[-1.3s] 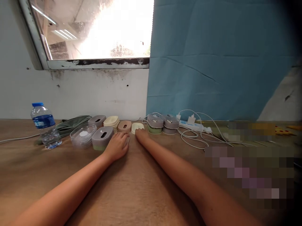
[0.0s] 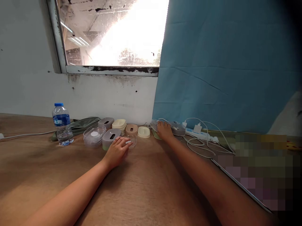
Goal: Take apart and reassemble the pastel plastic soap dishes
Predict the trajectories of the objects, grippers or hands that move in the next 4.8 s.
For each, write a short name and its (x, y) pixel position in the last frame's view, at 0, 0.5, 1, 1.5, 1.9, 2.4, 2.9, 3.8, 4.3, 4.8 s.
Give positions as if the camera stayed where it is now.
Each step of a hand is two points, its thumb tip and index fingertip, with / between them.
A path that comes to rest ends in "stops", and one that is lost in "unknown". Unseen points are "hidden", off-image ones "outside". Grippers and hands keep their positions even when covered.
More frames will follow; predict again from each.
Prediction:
gray soap dish shell: (159, 126) (152, 145) (155, 170) (158, 169) (160, 173) (158, 173) (157, 173) (156, 174) (157, 172) (156, 171)
clear soap dish lid: (159, 123) (152, 139) (155, 163) (157, 162) (150, 155) (145, 149) (136, 137) (132, 140) stops
left hand: (127, 147)/(134, 143) (133, 158)/(134, 137) (138, 175)/(144, 151) (146, 175)/(148, 157) (147, 157)/(144, 156) (136, 163)/(144, 159) (133, 151)/(135, 151) (129, 145)/(130, 147) (127, 147)/(128, 145) (124, 149)/(122, 150)
right hand: (157, 130)/(157, 122) (162, 152)/(154, 139) (166, 182)/(158, 166) (175, 181)/(159, 160) (174, 174)/(166, 156) (172, 180)/(162, 175) (172, 182)/(161, 178) (172, 182)/(161, 177) (172, 183)/(159, 170) (172, 180)/(160, 163)

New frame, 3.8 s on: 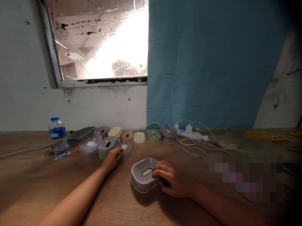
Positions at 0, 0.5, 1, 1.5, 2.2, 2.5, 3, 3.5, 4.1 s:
gray soap dish shell: (145, 175) (146, 174) (146, 173) (146, 172) (143, 164) (144, 164) (143, 166) (116, 135) (107, 138)
cream soap dish tray: (147, 173) (147, 173) (146, 171) (146, 170) (144, 173) (145, 174) (144, 174) (144, 177) (143, 178)
left hand: (124, 152)/(125, 153) (122, 153)/(123, 151) (119, 155)/(117, 157) (139, 190)/(146, 175) (138, 172)/(142, 164) (140, 176)/(144, 168) (138, 170)/(141, 165) (117, 148)/(119, 141) (110, 145)/(111, 141)
right hand: (163, 182)/(152, 178) (165, 184)/(151, 172) (164, 181)/(152, 166) (163, 180)/(153, 163) (163, 174)/(155, 167) (160, 169)/(157, 171) (161, 168)/(157, 170) (162, 176)/(160, 180) (162, 178)/(160, 182)

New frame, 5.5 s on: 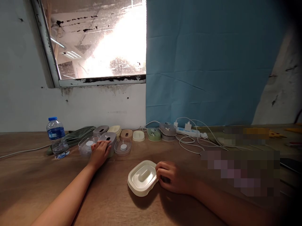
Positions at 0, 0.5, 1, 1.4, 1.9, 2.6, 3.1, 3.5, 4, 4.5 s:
cream soap dish tray: (143, 178) (144, 178) (146, 183) (151, 162) (138, 134) stops
green soap dish shell: (154, 134) (154, 134) (154, 134) (154, 134) (154, 134) (154, 134) (154, 134) (153, 134) (156, 152) (154, 162)
clear soap dish lid: (154, 131) (154, 131) (154, 131) (154, 131) (154, 131) (154, 131) (154, 131) (153, 131) (157, 147) (154, 157)
left hand: (110, 146)/(111, 142) (109, 145)/(110, 141) (110, 146)/(111, 141) (115, 150)/(119, 142) (120, 157)/(127, 151) (119, 155)/(127, 152) (122, 155)/(127, 150) (124, 156)/(128, 151) (124, 158)/(129, 150) (128, 165)/(134, 160)
right hand: (163, 178)/(160, 181) (164, 180)/(158, 178) (168, 189)/(155, 178) (168, 172)/(160, 170) (139, 142)/(138, 140) (136, 139)/(137, 136) (137, 139)/(137, 136) (148, 140)/(146, 131) (163, 162)/(156, 152) (160, 170)/(153, 155)

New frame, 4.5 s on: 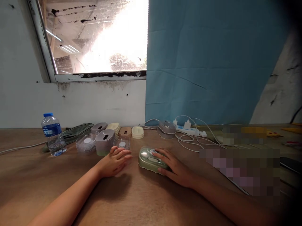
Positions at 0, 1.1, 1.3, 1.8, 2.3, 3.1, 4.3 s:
green soap dish shell: (154, 161) (154, 163) (154, 163) (154, 163) (154, 162) (155, 167) (129, 124)
clear soap dish lid: (153, 155) (148, 153) (128, 138) (123, 143) stops
left hand: (126, 163)/(133, 158) (131, 163)/(141, 159) (121, 151)/(130, 145) (116, 149)/(124, 144) (119, 150)/(125, 144) (141, 185)/(151, 169) (133, 129)/(131, 129)
right hand: (160, 168)/(152, 153) (169, 151)/(168, 149) (168, 153)/(167, 153) (167, 158)/(165, 158) (161, 175)/(155, 153) (164, 176)/(162, 146) (160, 176)/(159, 163)

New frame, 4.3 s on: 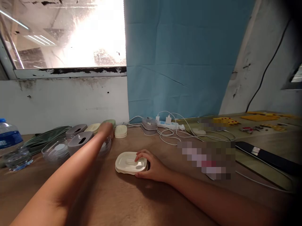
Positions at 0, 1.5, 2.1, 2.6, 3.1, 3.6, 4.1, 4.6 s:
green soap dish shell: (109, 124) (106, 129) (106, 131) stops
cream soap dish tray: (131, 163) (130, 165) (127, 145) (119, 128) stops
gray soap dish with cream tray: (150, 124) (150, 124) (150, 124) (150, 124) (150, 124) (150, 124) (148, 124) (140, 129)
clear soap dish lid: (150, 121) (150, 121) (150, 121) (150, 121) (150, 121) (150, 121) (148, 121) (141, 126)
left hand: (113, 129)/(112, 129) (111, 136)/(111, 134) (109, 165)/(112, 161) (103, 162)/(105, 160) (103, 162)/(105, 160) (102, 163)/(104, 161) stops
right hand: (137, 177)/(136, 162) (146, 180)/(134, 170) (135, 156)/(133, 153) (119, 130)/(121, 127) (119, 134)/(120, 130) (133, 129)/(131, 120) (145, 126)/(149, 122) (140, 134)/(144, 129)

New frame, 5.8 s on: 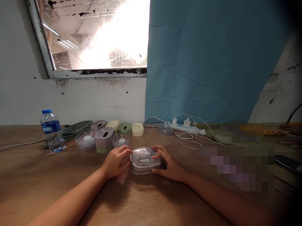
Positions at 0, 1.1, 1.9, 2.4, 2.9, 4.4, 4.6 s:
clear soap dish lid: (145, 156) (168, 156) (147, 157) (123, 136) (122, 139) stops
left hand: (127, 161)/(133, 155) (135, 174)/(145, 172) (133, 166)/(144, 164) (117, 145)/(125, 139) (116, 146)/(124, 138) (118, 149)/(124, 138) (122, 151)/(127, 138)
right hand: (153, 171)/(153, 160) (160, 147)/(160, 145) (159, 147)/(157, 147) (161, 147)/(160, 150) (160, 149)/(159, 152) (154, 175)/(151, 149) (155, 172)/(153, 147)

